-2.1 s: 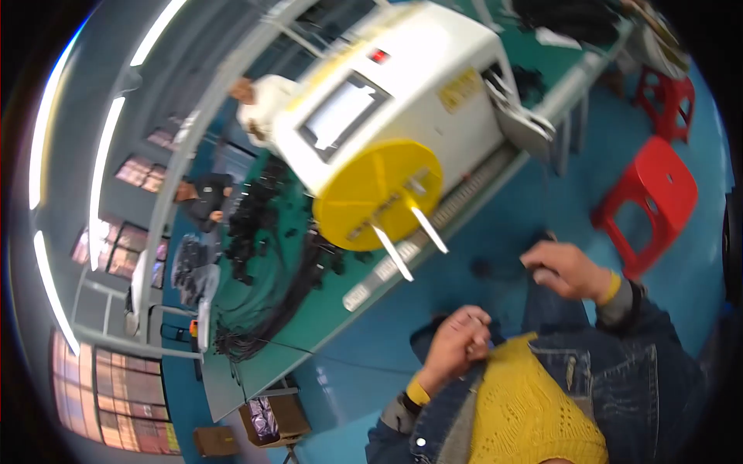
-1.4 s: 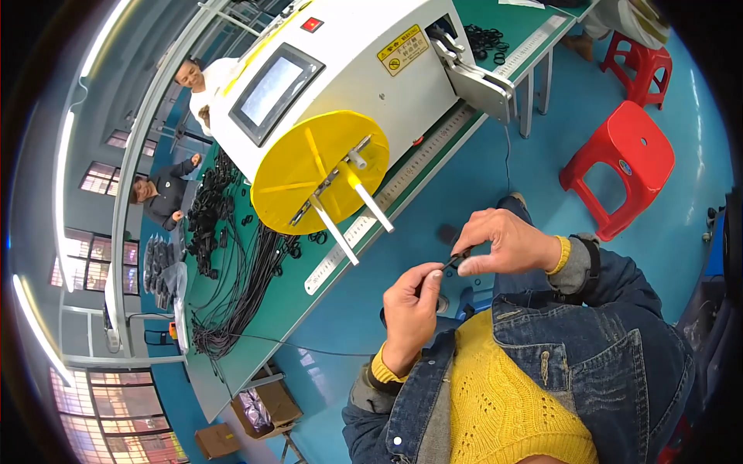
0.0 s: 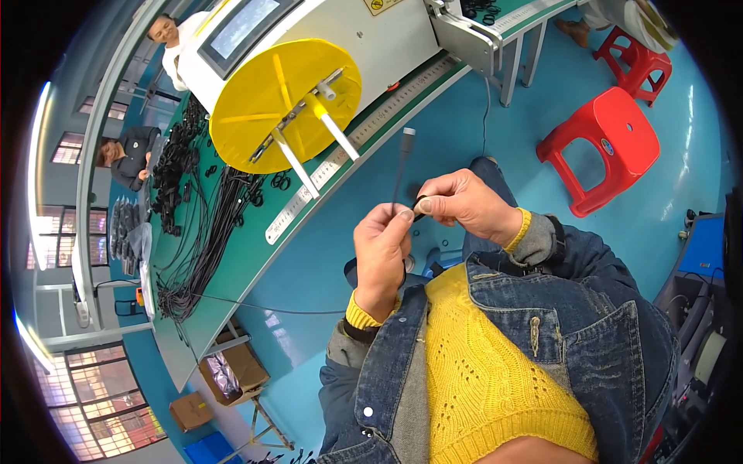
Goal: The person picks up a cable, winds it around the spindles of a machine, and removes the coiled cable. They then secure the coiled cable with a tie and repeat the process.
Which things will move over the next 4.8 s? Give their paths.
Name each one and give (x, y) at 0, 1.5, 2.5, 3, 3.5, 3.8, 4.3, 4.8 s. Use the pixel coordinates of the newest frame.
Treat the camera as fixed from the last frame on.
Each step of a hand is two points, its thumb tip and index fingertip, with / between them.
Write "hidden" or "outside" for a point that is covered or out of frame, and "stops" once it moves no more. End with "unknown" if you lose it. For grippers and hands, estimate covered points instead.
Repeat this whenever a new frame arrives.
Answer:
black cable: (401, 206) (310, 118) (281, 150) (303, 139) (316, 152) (326, 145) (325, 155) (330, 158)
black elastic tie: hidden hidden (453, 175) (463, 180) (444, 154) (365, 128) (364, 98) (367, 137)
left hand: (401, 212)/(404, 214) (289, 144)/(287, 143) (278, 169)/(280, 159) (292, 183)/(284, 168) (306, 184)/(289, 163) (314, 166)/(283, 147) (312, 162)/(274, 132) (327, 163)/(302, 141)
right hand: (421, 206)/(420, 214) (342, 113)/(348, 104) (458, 177)/(439, 172) (461, 178)/(451, 179) (442, 154)/(431, 148) (367, 150)/(350, 115) (350, 109)/(334, 85) (355, 152)/(336, 124)

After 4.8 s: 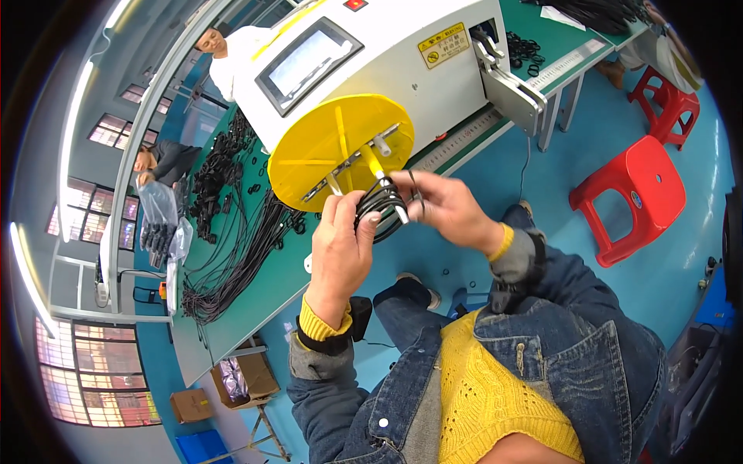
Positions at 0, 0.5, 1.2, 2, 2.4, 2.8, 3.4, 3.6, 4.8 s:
black cable: (381, 211) (388, 209) (439, 282) (446, 296) (452, 287) (445, 287) (405, 275) (282, 323) (391, 231)
black elastic tie: (417, 195) (410, 190) hidden hidden hidden hidden hidden hidden (433, 203)
left hand: (378, 216)/(356, 191) (390, 228)/(373, 213) (444, 268)/(449, 270) (457, 282)/(462, 296) (451, 277)/(463, 287) (434, 267)/(457, 283) (317, 271)/(340, 275) (201, 355)/(224, 338) (371, 240)/(368, 243)
right hand: (406, 210)/(389, 177) (400, 225)/(397, 193) (446, 264)/(442, 257) (455, 282)/(457, 274) (451, 277)/(452, 271) (452, 277)/(454, 272) (476, 270)/(479, 277) (484, 263)/(487, 270) (434, 210)/(426, 195)

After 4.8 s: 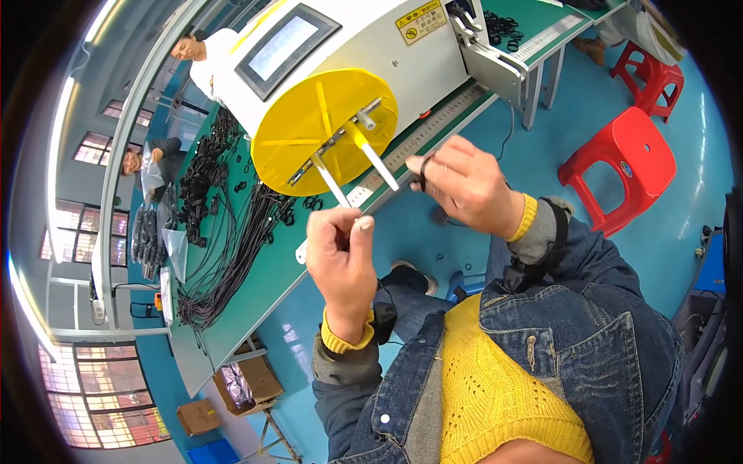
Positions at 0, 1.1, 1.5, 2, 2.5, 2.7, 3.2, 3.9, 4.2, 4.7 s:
black cable: (381, 204) (319, 155) (320, 158) (327, 169) (353, 179) (358, 177) (364, 177) (359, 179) (365, 172) (382, 186)
black elastic tie: (423, 173) (486, 190) (477, 205) (480, 204) (486, 204) (479, 202) (410, 173) (390, 140) (384, 153) hidden
left hand: (361, 215)/(358, 219) (312, 174)/(313, 166) (314, 178)/(316, 171) (321, 196)/(318, 184) (334, 209)/(324, 191) (343, 208)/(327, 188) (354, 201)/(327, 171) (352, 198)/(324, 159) (358, 190)/(342, 164) (385, 207)/(369, 196)
right hand: (424, 181)/(415, 164) (488, 189)/(486, 193) (478, 204)/(477, 210) (483, 204)/(482, 209) (486, 203)/(487, 210) (481, 201)/(481, 206) (408, 192)/(401, 158) (384, 177)/(368, 117) (383, 186)/(373, 135) (387, 198)/(391, 175)

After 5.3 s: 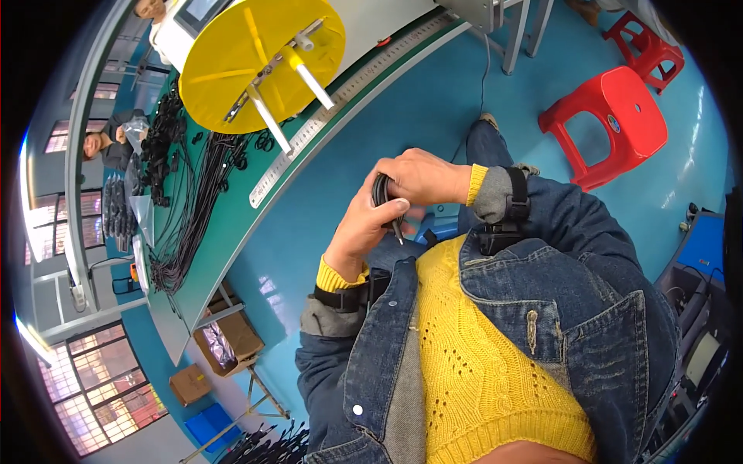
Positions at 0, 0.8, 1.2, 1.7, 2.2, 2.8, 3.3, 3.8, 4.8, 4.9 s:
black cable: (383, 195) (400, 223) (397, 205) (397, 207) (396, 205) (388, 197) (394, 206) (392, 206) (354, 204) (354, 199)
black elastic tie: hidden hidden hidden hidden hidden hidden hidden (399, 194) (370, 218) (367, 211)
left hand: (393, 188)/(397, 185) (416, 204)/(421, 215) (405, 194)/(413, 208) (417, 223)/(415, 226) (413, 221)/(410, 226) (407, 206)/(408, 211) (410, 217)/(406, 219) (406, 212)/(397, 206) (381, 212)/(378, 205) (378, 204)/(376, 201)
right hand: (386, 185)/(390, 176) (411, 199)/(409, 190) (401, 190)/(404, 183) (406, 195)/(409, 189) (404, 194)/(407, 186) (399, 195)/(405, 190) (404, 196)/(407, 191) (415, 225)/(378, 183) (384, 202)/(379, 193) (388, 215)/(383, 202)

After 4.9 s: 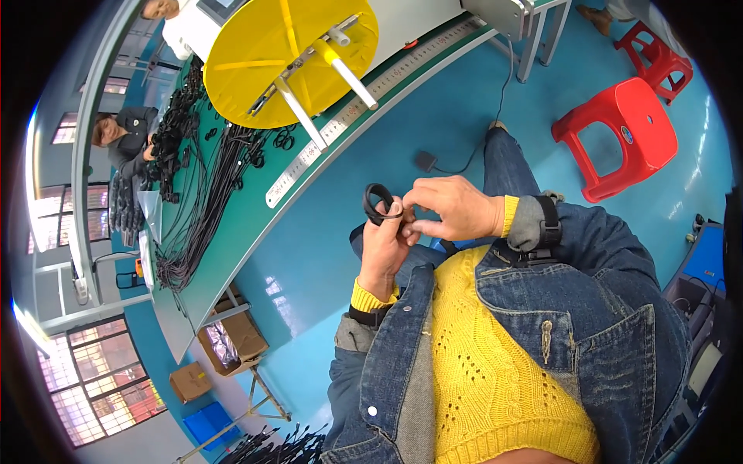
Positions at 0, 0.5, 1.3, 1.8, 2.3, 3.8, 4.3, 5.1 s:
black cable: (378, 203) (380, 197) (409, 214) (400, 215) (407, 243) hidden hidden hidden
black elastic tie: (392, 216) (405, 187) hidden hidden hidden hidden hidden hidden
left hand: (402, 209)/(401, 206) (406, 200)/(406, 195) (442, 220)/(423, 197) (423, 223)/(412, 209) (405, 223)/(417, 222) (553, 457)/(488, 434) (678, 298)/(546, 375) (252, 370)/(307, 375)
right hand: (414, 220)/(410, 207) (425, 206)/(429, 197) (397, 227)/(416, 192) (390, 223)/(410, 207) (386, 213)/(405, 211) (480, 211)/(487, 213) (486, 211)/(491, 214) (483, 227)/(491, 230)

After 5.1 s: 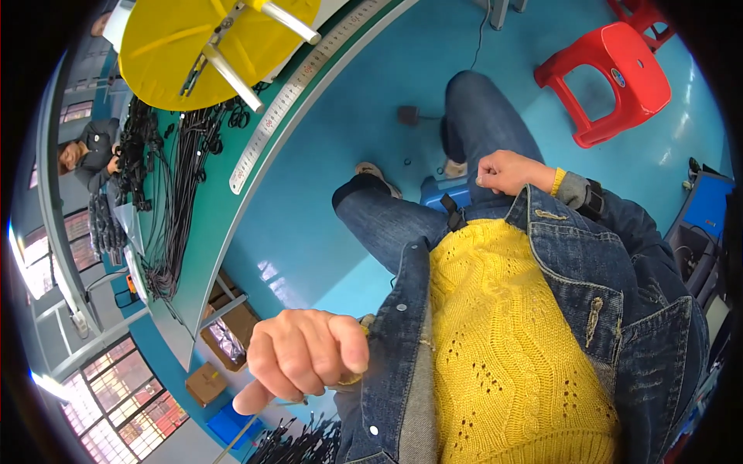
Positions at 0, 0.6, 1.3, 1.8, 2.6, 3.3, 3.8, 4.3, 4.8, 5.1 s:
black cable: hidden hidden hidden hidden hidden (177, 231) (151, 279) (379, 203) (254, 42) (234, 38)
left hand: (231, 406)/(296, 398) (240, 375)/(304, 368) (180, 177)/(182, 171) (186, 177)/(182, 175) (169, 222)/(167, 223) (163, 233)/(163, 237) (163, 297)/(160, 291) (366, 260)/(374, 243) (233, 79)/(226, 72) (217, 77)/(214, 74)
right hand: (478, 181)/(486, 184) (463, 179)/(470, 179) (475, 164)/(484, 170) (469, 167)/(478, 173) (451, 158)/(463, 163) (452, 157)/(463, 158) (419, 116)/(418, 110) (445, 115)/(410, 86) (318, 12)/outside (290, 13)/(291, 3)

